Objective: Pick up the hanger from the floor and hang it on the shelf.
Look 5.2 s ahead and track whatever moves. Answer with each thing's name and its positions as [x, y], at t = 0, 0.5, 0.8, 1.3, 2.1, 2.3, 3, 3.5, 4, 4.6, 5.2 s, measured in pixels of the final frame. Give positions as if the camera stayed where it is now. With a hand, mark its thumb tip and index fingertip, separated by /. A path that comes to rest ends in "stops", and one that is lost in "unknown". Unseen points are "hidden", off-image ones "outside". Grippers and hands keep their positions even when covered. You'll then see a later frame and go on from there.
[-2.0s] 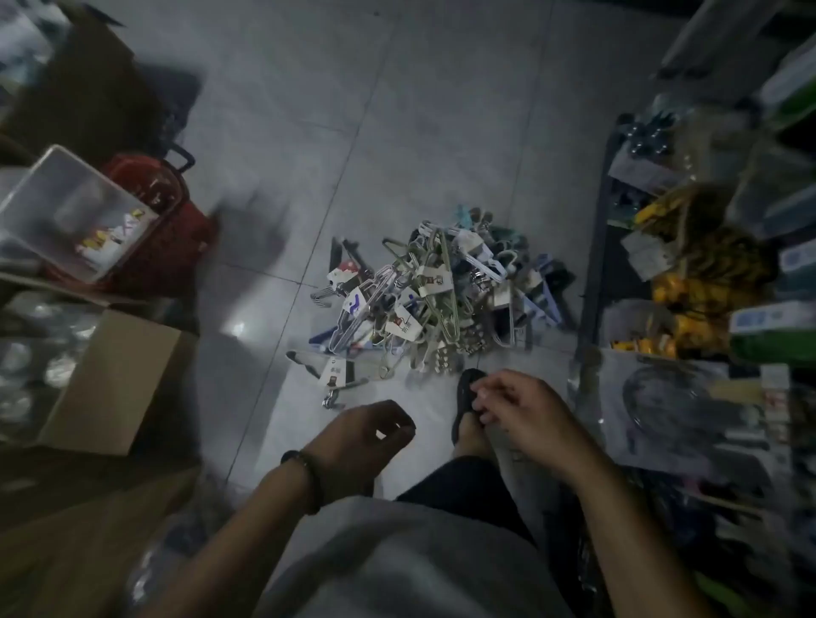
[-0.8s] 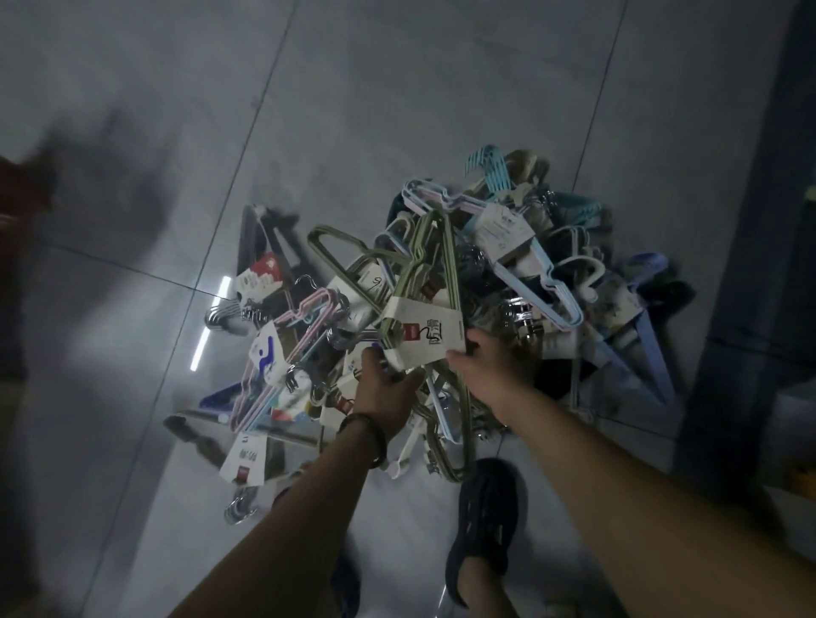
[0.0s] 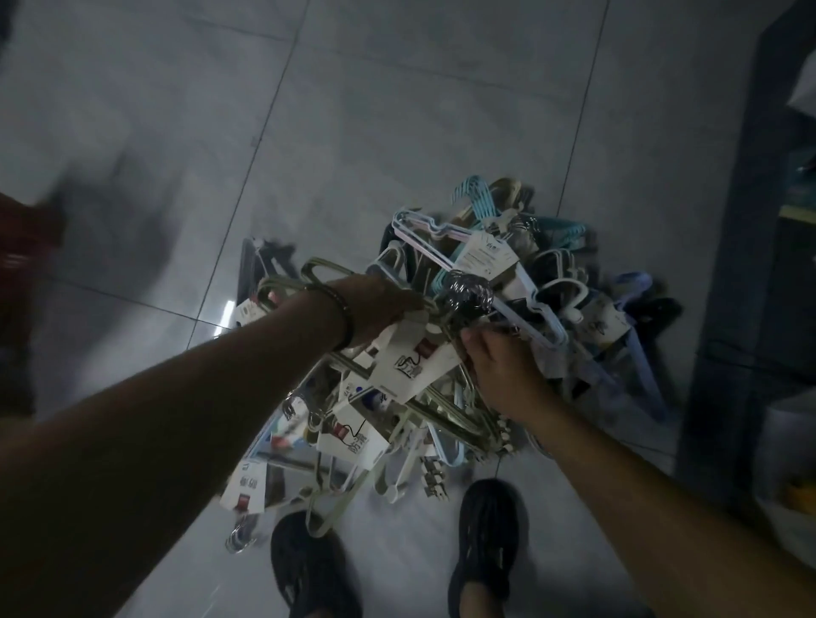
olive green hanger pack: [412, 357] [414, 328] [407, 329] [422, 317] hidden hidden hidden hidden hidden hidden hidden
olive green hanger pack: [357, 306] [370, 315] [379, 328] [402, 315] hidden hidden hidden hidden hidden hidden hidden
left hand: [404, 316]/[414, 309] [390, 311]/[346, 295] [412, 334]/[403, 345] [413, 344]/[395, 312] unknown
right hand: [461, 330]/[459, 352] [433, 352]/[448, 348] [438, 346]/[455, 343] [446, 358]/[459, 374] unknown

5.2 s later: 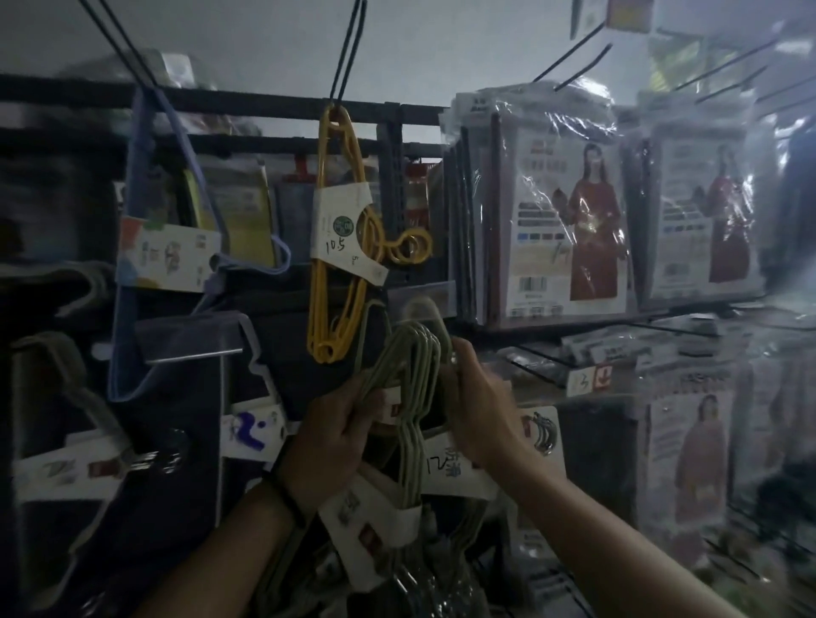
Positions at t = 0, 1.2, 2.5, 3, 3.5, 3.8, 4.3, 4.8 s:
olive green hanger pack: [453, 461] [389, 410] [389, 410] [389, 410] hidden hidden hidden hidden
olive green hanger pack: [370, 516] [387, 503] [405, 437] [380, 428] hidden hidden hidden hidden
left hand: [380, 391]/[395, 363] [351, 400]/[356, 365] [378, 443]/[376, 373] [337, 501]/[326, 455] outside unknown
right hand: [444, 366]/[439, 353] [393, 402]/[392, 401] [418, 374]/[406, 337] [391, 399]/[406, 355] outside unknown

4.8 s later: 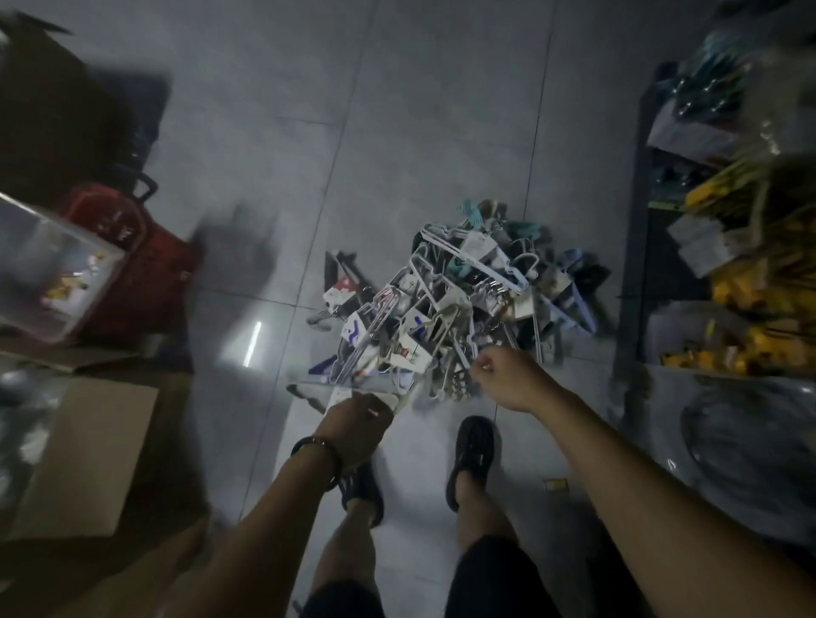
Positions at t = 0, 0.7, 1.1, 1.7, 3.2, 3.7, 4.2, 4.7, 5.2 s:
olive green hanger pack: [411, 354] [412, 354] [415, 357] [380, 332] [356, 311] [355, 337] [340, 370] [366, 345] [438, 288]
pink and blue hanger pack: [357, 331] [357, 331] [357, 331] [357, 331] [348, 342] [381, 342] [364, 370] [360, 343] [411, 272]
pink and blue hanger pack: [449, 299] [450, 300] [449, 304] [407, 303] [407, 303] [407, 303] [407, 303] hidden hidden
left hand: [384, 412]/[385, 416] [408, 372]/[396, 362] [392, 352]/[396, 346] [362, 332]/[367, 326] [340, 325]/[358, 319] [341, 336]/[356, 332] [331, 357]/[337, 361] [339, 338]/[356, 343] [397, 250]/[400, 269]
right hand: [474, 367]/[478, 376] [445, 328]/[438, 314] [465, 346]/[468, 340] [399, 306]/[406, 308] [384, 301]/[378, 294] [402, 339]/[387, 331] [399, 332]/[386, 329] [395, 326]/[387, 330] [476, 282]/[513, 299]

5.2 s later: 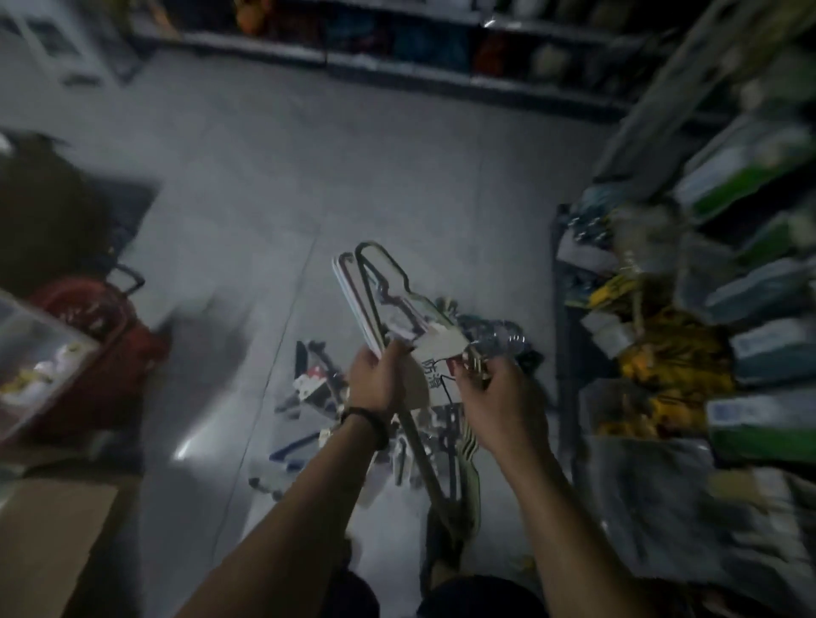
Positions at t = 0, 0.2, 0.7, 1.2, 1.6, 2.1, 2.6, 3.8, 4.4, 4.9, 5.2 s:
olive green hanger pack: [427, 367] [508, 383] outside hidden hidden hidden hidden hidden hidden hidden hidden
pink and blue hanger pack: [405, 357] [485, 364] hidden hidden hidden hidden hidden hidden hidden hidden hidden
left hand: [402, 341]/[401, 354] [486, 338]/[479, 348] unknown
right hand: [456, 360]/[479, 371] [554, 367]/[604, 355] unknown

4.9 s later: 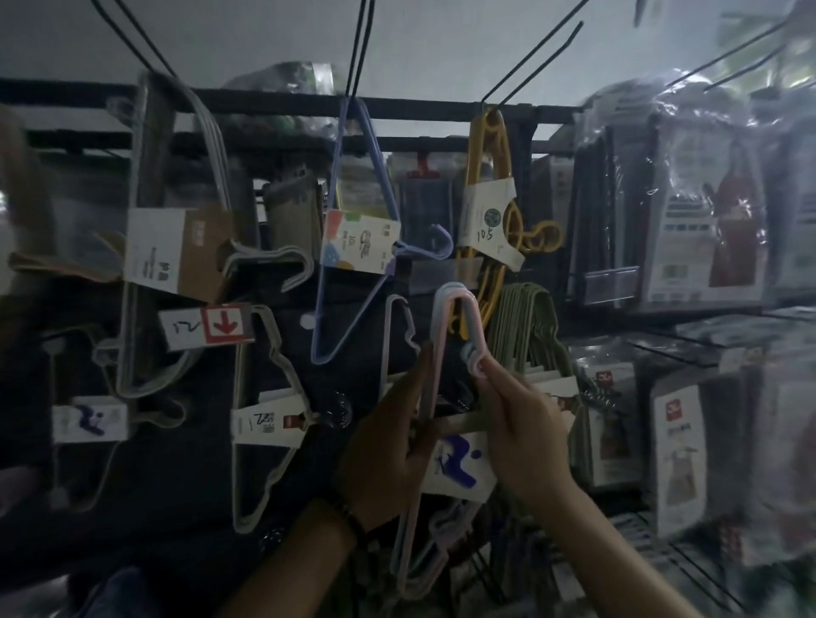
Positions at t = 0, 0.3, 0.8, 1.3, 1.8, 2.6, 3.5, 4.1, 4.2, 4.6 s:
pink and blue hanger pack: [455, 461] [449, 445] [444, 439] [486, 474] [445, 434] [409, 419] hidden hidden hidden hidden
left hand: [444, 417]/[432, 346] [441, 416]/[432, 352] [429, 404]/[417, 341] [437, 342]/[423, 296] [439, 379]/[429, 305] outside unknown
right hand: [491, 378]/[480, 351] [482, 383]/[471, 358] [465, 377]/[455, 347] [483, 377]/[473, 350] [445, 358]/[434, 339] [333, 518]/[323, 507] unknown

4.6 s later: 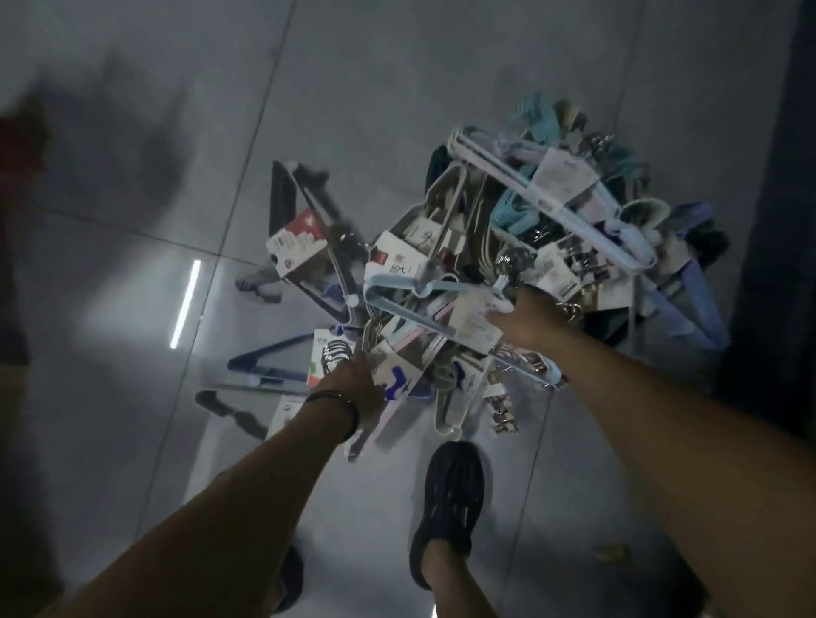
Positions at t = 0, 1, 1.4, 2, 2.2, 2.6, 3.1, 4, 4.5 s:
pink and blue hanger pack: [472, 319] [460, 399] [391, 362] [384, 374] [365, 375] [375, 470] hidden hidden hidden
pink and blue hanger pack: [394, 380] [397, 383] [383, 406] [382, 391] [371, 383] [366, 420] hidden hidden hidden
left hand: [382, 389]/[368, 358] [346, 393]/[351, 398] [360, 406]/[369, 401] [389, 405]/[368, 382] [369, 403]/[344, 373] [339, 443]/[296, 362] unknown
right hand: [482, 312]/[508, 303] [417, 418]/[445, 408] [361, 386]/[383, 382] [369, 400]/[373, 329] [383, 404]/[375, 348] [449, 548]/[426, 462] unknown

